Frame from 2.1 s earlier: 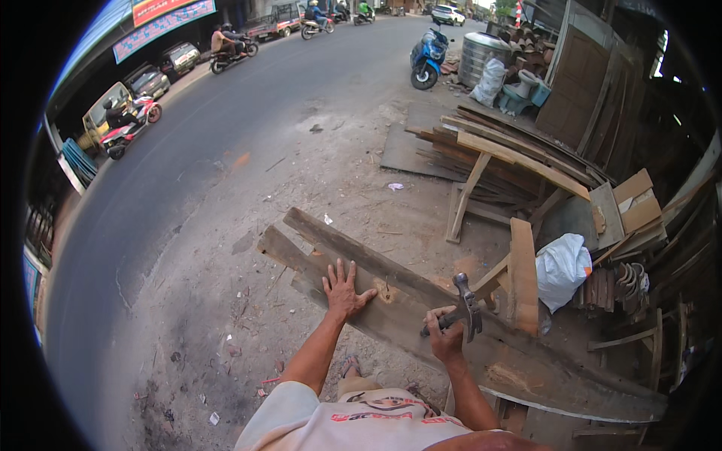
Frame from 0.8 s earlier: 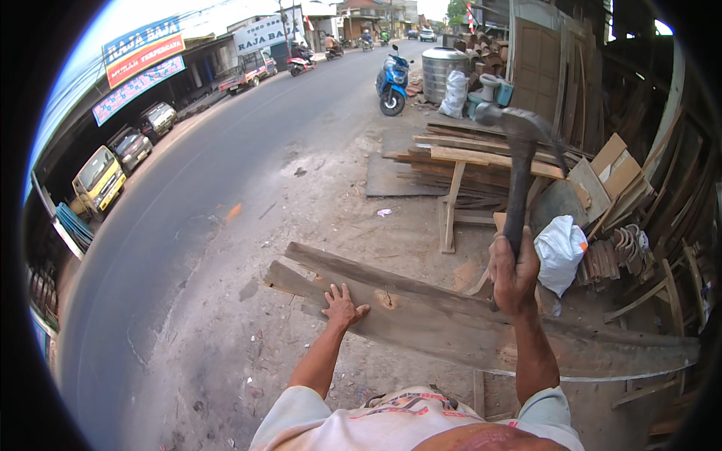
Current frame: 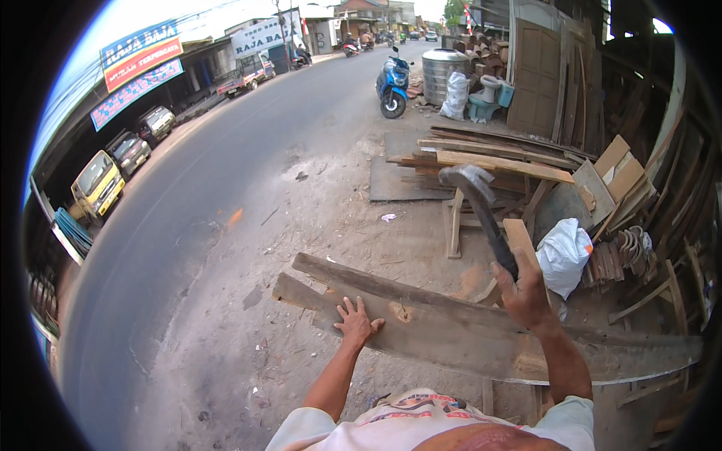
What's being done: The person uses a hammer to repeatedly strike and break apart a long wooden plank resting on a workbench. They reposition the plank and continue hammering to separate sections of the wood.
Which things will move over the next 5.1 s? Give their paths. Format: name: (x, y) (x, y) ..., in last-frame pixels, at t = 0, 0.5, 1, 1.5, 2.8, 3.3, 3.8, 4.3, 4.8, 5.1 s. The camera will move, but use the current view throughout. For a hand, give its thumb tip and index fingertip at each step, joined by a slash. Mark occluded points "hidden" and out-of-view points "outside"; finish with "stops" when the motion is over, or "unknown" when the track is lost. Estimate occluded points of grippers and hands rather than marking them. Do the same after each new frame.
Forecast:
claw hammer with black handle: (489, 223) (451, 347) (497, 341) (483, 356) (501, 342) (486, 357) (483, 360) (482, 366) (499, 357) (488, 343)
left hand: (384, 322)/(359, 297) (382, 321)/(356, 296) (383, 320)/(357, 296) (381, 321)/(358, 297) (377, 322)/(362, 302) (377, 327)/(362, 305) (381, 333)/(365, 313) (378, 337)/(361, 316) (377, 344)/(360, 321) (376, 347)/(358, 325)
right hand: (496, 268)/(506, 265) (456, 366)/(464, 369) (494, 368)/(501, 365) (484, 381)/(490, 387) (497, 366)/(498, 375) (487, 376)/(491, 385) (485, 381)/(491, 387) (485, 389)/(490, 391) (489, 385)/(493, 384) (492, 373)/(490, 381)

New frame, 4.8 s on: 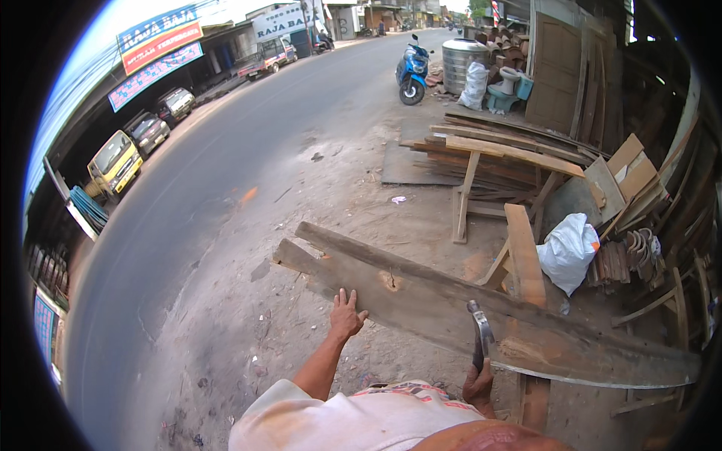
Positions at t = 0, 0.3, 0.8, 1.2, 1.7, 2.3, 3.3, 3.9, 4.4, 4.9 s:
claw hammer with black handle: (481, 336) (469, 319) (464, 327) (456, 342) (452, 340) (455, 342) (448, 345) (427, 326) (427, 326) (428, 318)
right hand: (468, 363)/(474, 364) (469, 350)/(470, 360) (467, 355)/(470, 363) (460, 362)/(467, 369) (457, 362)/(462, 369) (457, 361)/(464, 368) (446, 365)/(450, 376) (423, 349)/(428, 360) (430, 346)/(435, 356) (432, 338)/(440, 348)

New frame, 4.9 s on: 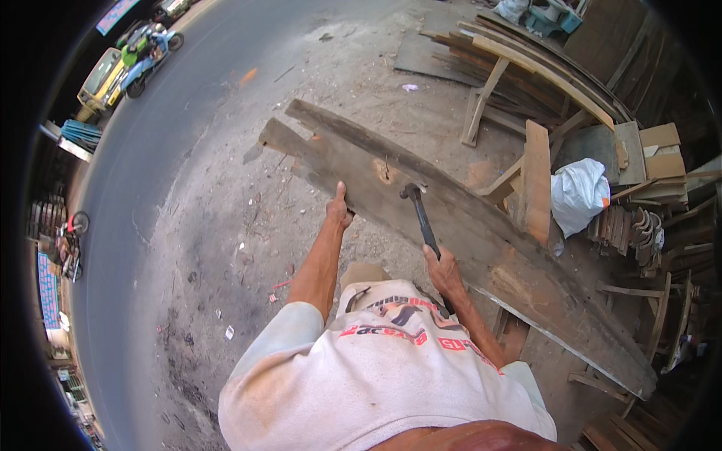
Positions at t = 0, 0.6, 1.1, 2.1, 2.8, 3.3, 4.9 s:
claw hammer with black handle: (424, 222) (411, 210) (431, 200) (455, 188) (448, 126) hidden hidden
long weathered plank with split end: (457, 229) (464, 223) (475, 229) (460, 223) (454, 221) (453, 226) (462, 228)
right hand: (425, 246)/(431, 258) (419, 231)/(434, 235) (433, 227)/(446, 234) (437, 223)/(444, 226) (450, 176)/(456, 180) unknown

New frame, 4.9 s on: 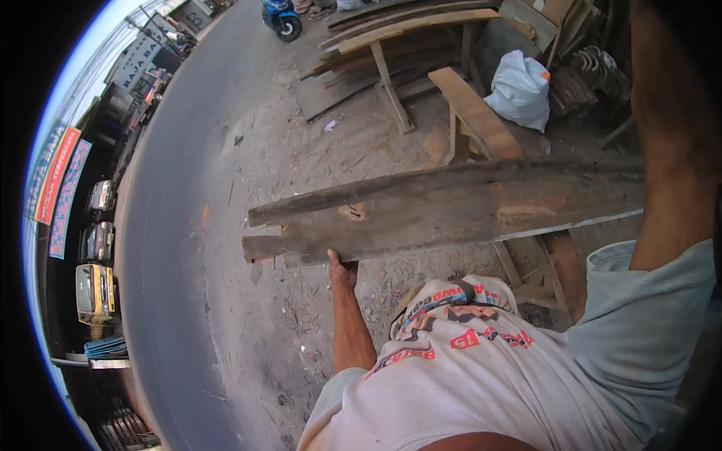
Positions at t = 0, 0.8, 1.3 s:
claw hammer with black handle: hidden (442, 215) (423, 200)

